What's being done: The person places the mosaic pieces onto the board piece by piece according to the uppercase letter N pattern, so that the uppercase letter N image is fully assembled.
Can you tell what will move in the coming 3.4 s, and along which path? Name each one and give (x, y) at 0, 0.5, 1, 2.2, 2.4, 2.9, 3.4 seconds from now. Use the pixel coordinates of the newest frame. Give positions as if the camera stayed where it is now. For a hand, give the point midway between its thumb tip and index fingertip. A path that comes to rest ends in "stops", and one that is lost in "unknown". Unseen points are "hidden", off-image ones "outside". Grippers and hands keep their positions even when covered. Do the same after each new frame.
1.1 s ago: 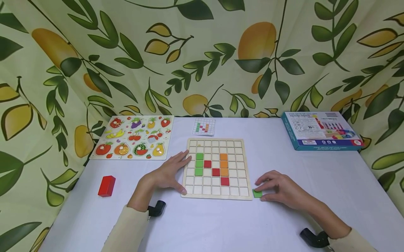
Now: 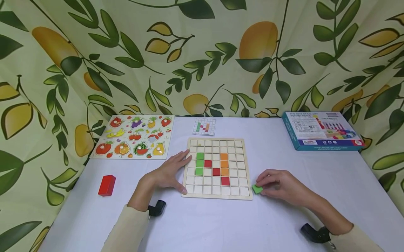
green square mosaic tile: (257, 189) (248, 185) (233, 183) (203, 178) (201, 178) (199, 180) hidden
right hand: (260, 193) (251, 190) (236, 189) (203, 182) (202, 182) (200, 185) unknown

